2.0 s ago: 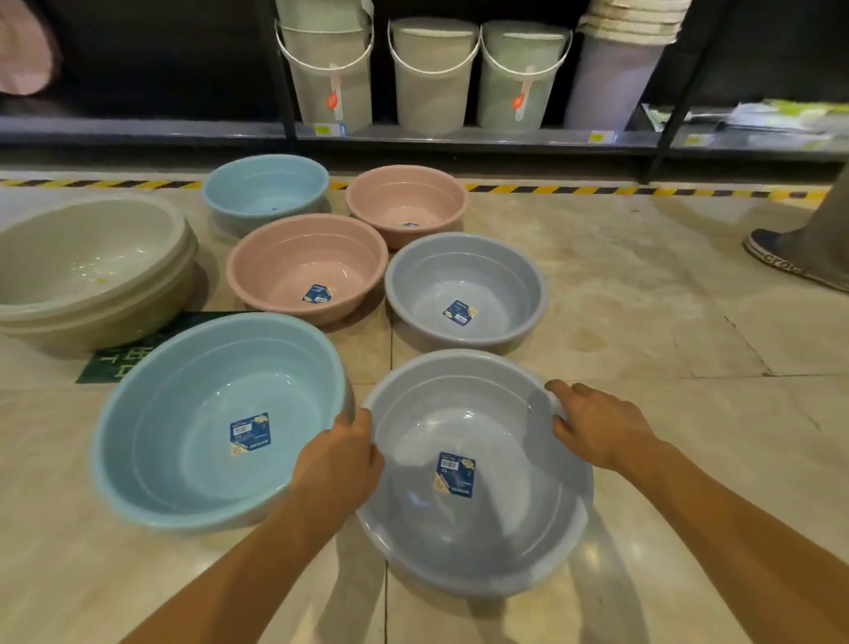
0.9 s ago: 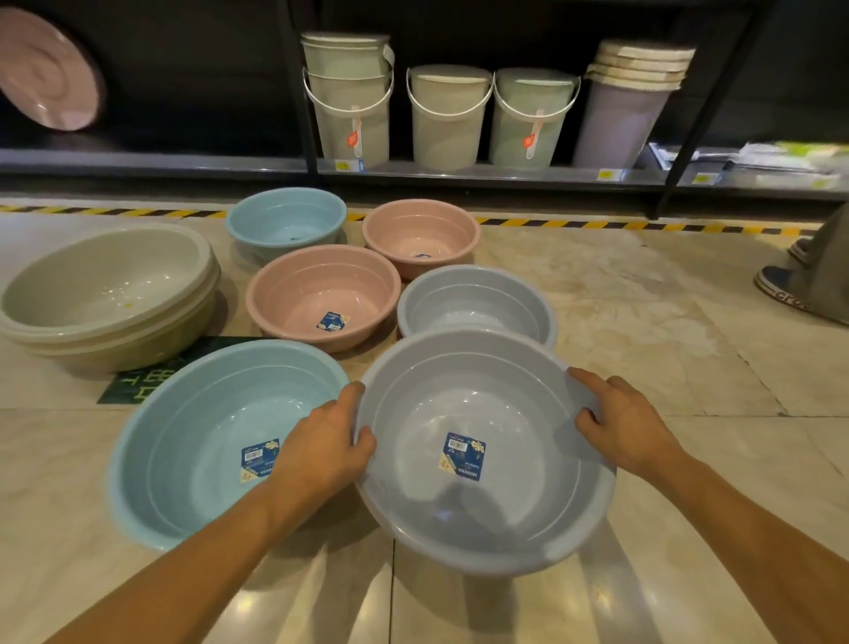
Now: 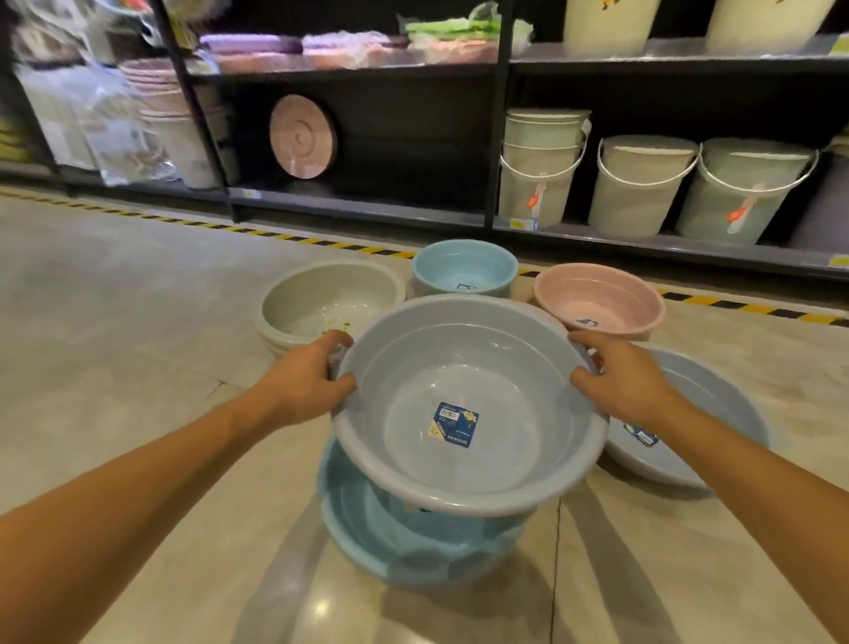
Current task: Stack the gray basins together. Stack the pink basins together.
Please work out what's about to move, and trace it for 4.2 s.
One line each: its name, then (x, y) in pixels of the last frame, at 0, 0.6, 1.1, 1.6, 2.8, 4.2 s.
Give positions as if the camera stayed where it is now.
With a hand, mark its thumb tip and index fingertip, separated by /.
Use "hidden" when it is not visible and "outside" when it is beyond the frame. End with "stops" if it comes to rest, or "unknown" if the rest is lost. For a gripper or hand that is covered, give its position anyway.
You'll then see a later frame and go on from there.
gray plastic basin: (468, 402) (434, 449) (433, 478) (428, 482) (426, 461) (426, 461)
left hand: (353, 372)/(354, 339) (334, 426)/(332, 396) (342, 455)/(339, 423) (344, 460)/(338, 431) (367, 246)/(362, 242) (606, 360)/(588, 350)
right hand: (571, 367)/(563, 330) (524, 411)/(519, 378) (517, 443)/(509, 409) (510, 445)/(509, 412) (478, 248)/(486, 251) (732, 356)/(726, 353)

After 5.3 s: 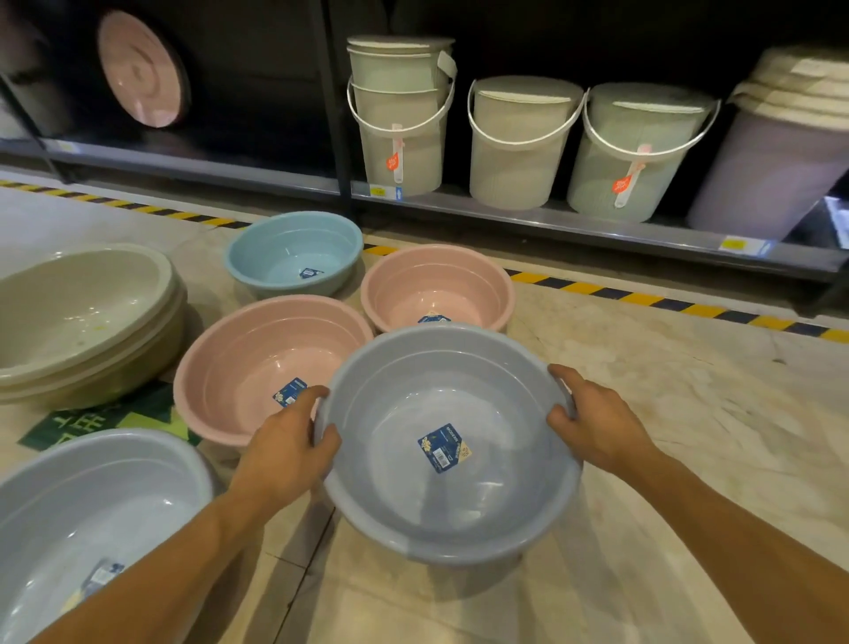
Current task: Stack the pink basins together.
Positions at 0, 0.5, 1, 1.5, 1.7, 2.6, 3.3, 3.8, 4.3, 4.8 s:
gray plastic basin: (450, 441) (284, 375) (14, 430) (60, 515) (81, 539) (115, 585) (123, 523) stops
left hand: (332, 424)/(332, 391) (53, 367)/(57, 331) outside outside outside outside outside outside (151, 269)/(137, 262) (380, 256)/(361, 249)
right hand: (550, 403)/(548, 362) (394, 311)/(393, 272) (122, 331)/(118, 285) (129, 429)/(128, 383) (142, 453)/(139, 416) (184, 495)/(186, 453) (63, 405)/(84, 395) outside (278, 233)/(280, 229) (464, 220)/(461, 217)

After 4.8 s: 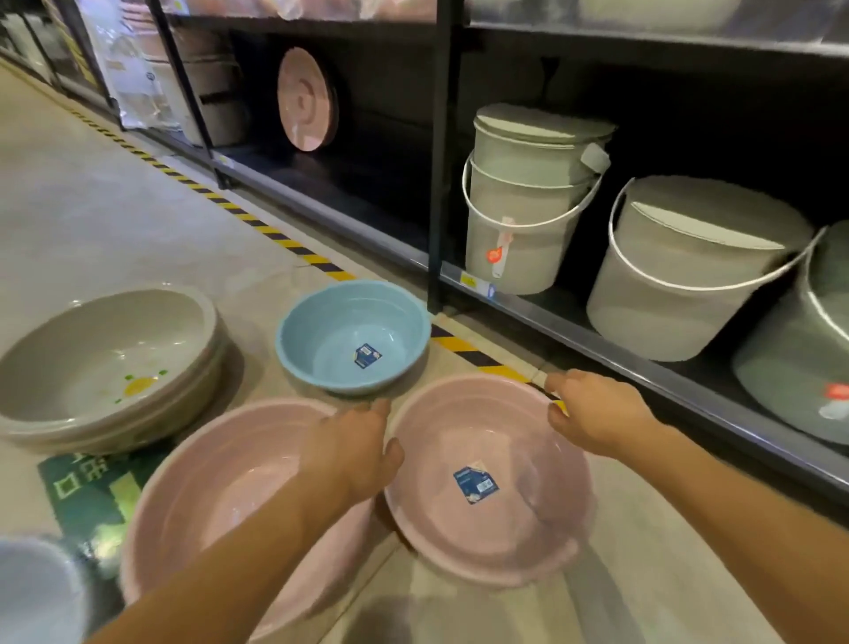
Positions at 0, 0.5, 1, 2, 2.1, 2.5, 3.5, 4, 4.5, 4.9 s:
pink plastic basin: (488, 478) (491, 477) (495, 479) (155, 434) (67, 466) outside outside outside stops
left hand: (398, 434)/(384, 406) (407, 503)/(394, 479) (414, 498)/(391, 457) outside outside outside outside outside outside (127, 516)/(112, 497)
right hand: (543, 402)/(543, 388) (565, 455)/(565, 424) (583, 456)/(573, 429) (313, 360)/(311, 337) (248, 369)/(244, 348) (73, 479)/(90, 453) (42, 629)/(45, 566) (34, 568)/(56, 531) (148, 426)/(170, 407) (318, 406)/(327, 391)

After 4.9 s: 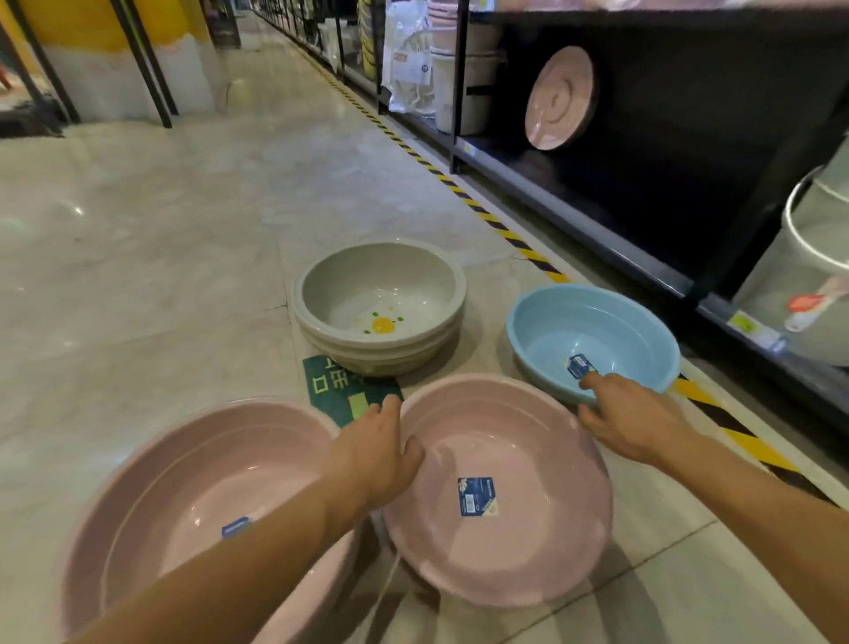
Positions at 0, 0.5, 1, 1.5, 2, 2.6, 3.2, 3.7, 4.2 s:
pink plastic basin: (497, 489) (493, 487) (491, 488) (503, 462) (466, 354) (301, 359) (210, 502) (236, 536) (245, 535)
left hand: (418, 434)/(404, 412) (429, 497)/(401, 454) (414, 513)/(385, 462) (422, 478)/(400, 441) (356, 366)/(333, 342) (138, 396)/(122, 356) (16, 583)/(10, 520) (73, 615)/(53, 554) (92, 584)/(65, 550)
right hand: (582, 403)/(585, 390) (584, 441)/(582, 415) (583, 460)/(581, 416) (601, 429)/(594, 397) (583, 327)/(574, 294) (422, 313)/(423, 283) (319, 430)/(320, 398) (327, 476)/(327, 446) (325, 478)/(338, 444)

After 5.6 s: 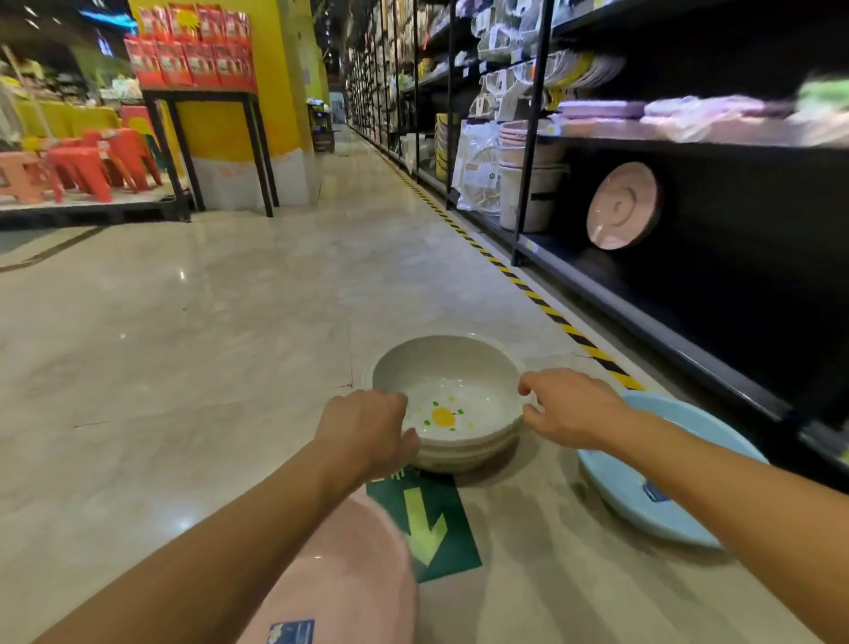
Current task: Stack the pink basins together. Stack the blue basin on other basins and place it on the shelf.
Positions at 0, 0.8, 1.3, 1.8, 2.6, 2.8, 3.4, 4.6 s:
small blue plastic basin: (670, 471) (687, 466) (669, 470) (662, 446) (381, 441) (303, 474) (279, 599) (286, 636)
left hand: (412, 424)/(394, 411) (621, 429)/(599, 408) (611, 467)/(590, 438) (596, 443)/(574, 410) (247, 489)/(230, 446) (144, 544)/(124, 499) outside outside
right hand: (517, 400)/(515, 387) (771, 441)/(778, 435) (756, 468)/(753, 441) (758, 444)/(751, 415) (490, 392)/(475, 362) (420, 410)/(408, 392) (389, 521)/(383, 496) (388, 569)/(385, 525)

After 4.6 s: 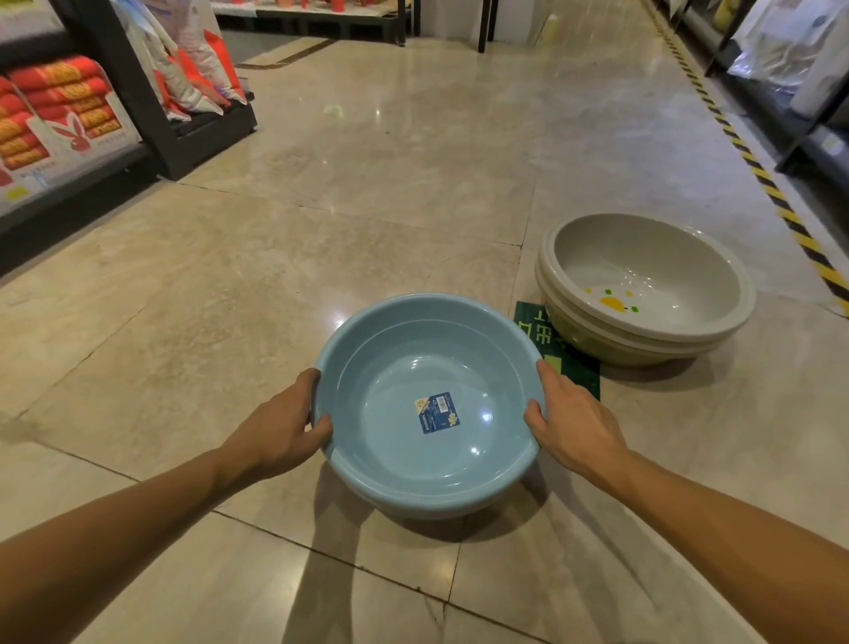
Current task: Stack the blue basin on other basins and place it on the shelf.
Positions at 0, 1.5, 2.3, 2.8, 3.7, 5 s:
small blue plastic basin: (430, 402) (436, 378) (508, 158) (661, 164) (673, 238) (657, 259)
left hand: (340, 411)/(330, 372) (345, 366)/(331, 321) (378, 121)/(375, 73) (557, 130)/(546, 88) (597, 222)/(585, 189) (578, 248)/(573, 212)
right hand: (528, 396)/(536, 363) (536, 379)/(548, 325) (662, 153)/(666, 98) (810, 156)/(815, 108) (771, 240)/(778, 206) (749, 259)/(756, 226)

